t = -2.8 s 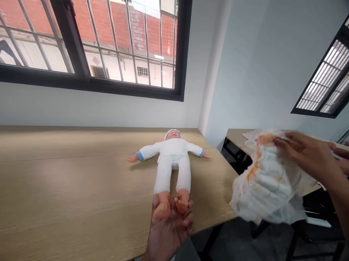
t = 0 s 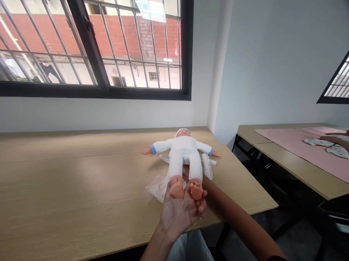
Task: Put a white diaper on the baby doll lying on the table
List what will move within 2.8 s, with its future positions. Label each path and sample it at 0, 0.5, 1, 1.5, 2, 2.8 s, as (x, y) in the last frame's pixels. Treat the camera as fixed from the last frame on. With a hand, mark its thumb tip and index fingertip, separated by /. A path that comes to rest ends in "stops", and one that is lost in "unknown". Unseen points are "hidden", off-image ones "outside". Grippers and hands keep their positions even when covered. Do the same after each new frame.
left hand: (182, 178)/(197, 186) (177, 186)/(191, 196) (177, 195)/(188, 203) (172, 200)/(189, 189) (150, 216)/(176, 195) (174, 202)/(183, 191)

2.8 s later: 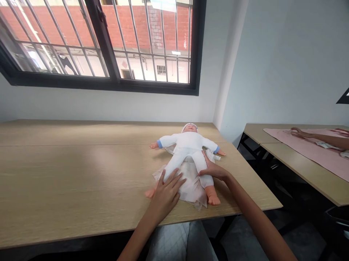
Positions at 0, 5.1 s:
left hand: (180, 192)/(188, 183) (164, 147)/(164, 144)

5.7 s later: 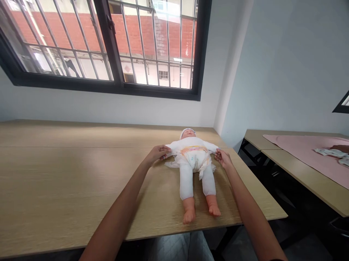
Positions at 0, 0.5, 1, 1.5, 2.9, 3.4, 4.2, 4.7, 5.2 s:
left hand: (172, 152)/(171, 151) (169, 155)/(171, 152) (168, 153)/(168, 152) (162, 152)/(165, 150) (156, 144)/(156, 139) (150, 147)/(153, 141) (177, 153)/(174, 151) (175, 151)/(173, 149) (174, 149)/(173, 149)
right hand: (216, 150)/(217, 150) (215, 149)/(217, 151) (216, 151)/(217, 151) (216, 151)/(217, 151) (215, 151)/(217, 151) (215, 151)/(217, 151) (215, 151)/(216, 151) (215, 151)/(216, 151) (209, 151)/(209, 152)

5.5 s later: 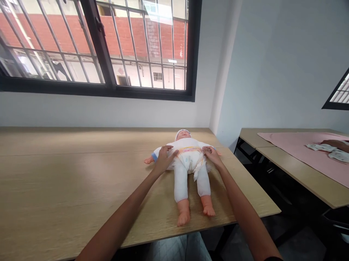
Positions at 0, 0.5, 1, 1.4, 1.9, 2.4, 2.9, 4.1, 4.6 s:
white diaper with orange print: (189, 159) (190, 160) (186, 161) (187, 163) (184, 159) (182, 159) stops
left hand: (176, 151)/(173, 149) (197, 174)/(197, 155) (191, 177)/(193, 157) (190, 177)/(192, 159) (210, 165)/(207, 163) (205, 160)/(204, 159) (205, 160)/(204, 161) (204, 156)/(206, 153) (208, 153)/(209, 153)
right hand: (202, 149)/(203, 149) (202, 152)/(200, 149) (205, 170)/(202, 165) (209, 171)/(205, 170) (205, 156)/(203, 152) (206, 156)/(205, 148) (207, 157)/(206, 149) (209, 154)/(209, 150) (210, 153)/(209, 151)

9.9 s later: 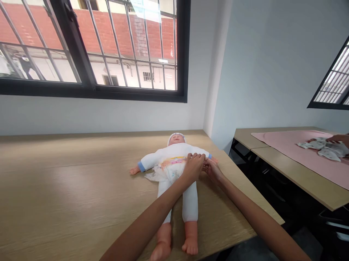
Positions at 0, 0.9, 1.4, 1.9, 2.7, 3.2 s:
left hand: (201, 162)/(204, 163) (201, 169)/(200, 168) (200, 170)/(200, 171) (199, 167)/(200, 168) (197, 162)/(198, 161) (197, 162)/(197, 163)
right hand: (204, 161)/(203, 163) (207, 158)/(210, 158) stops

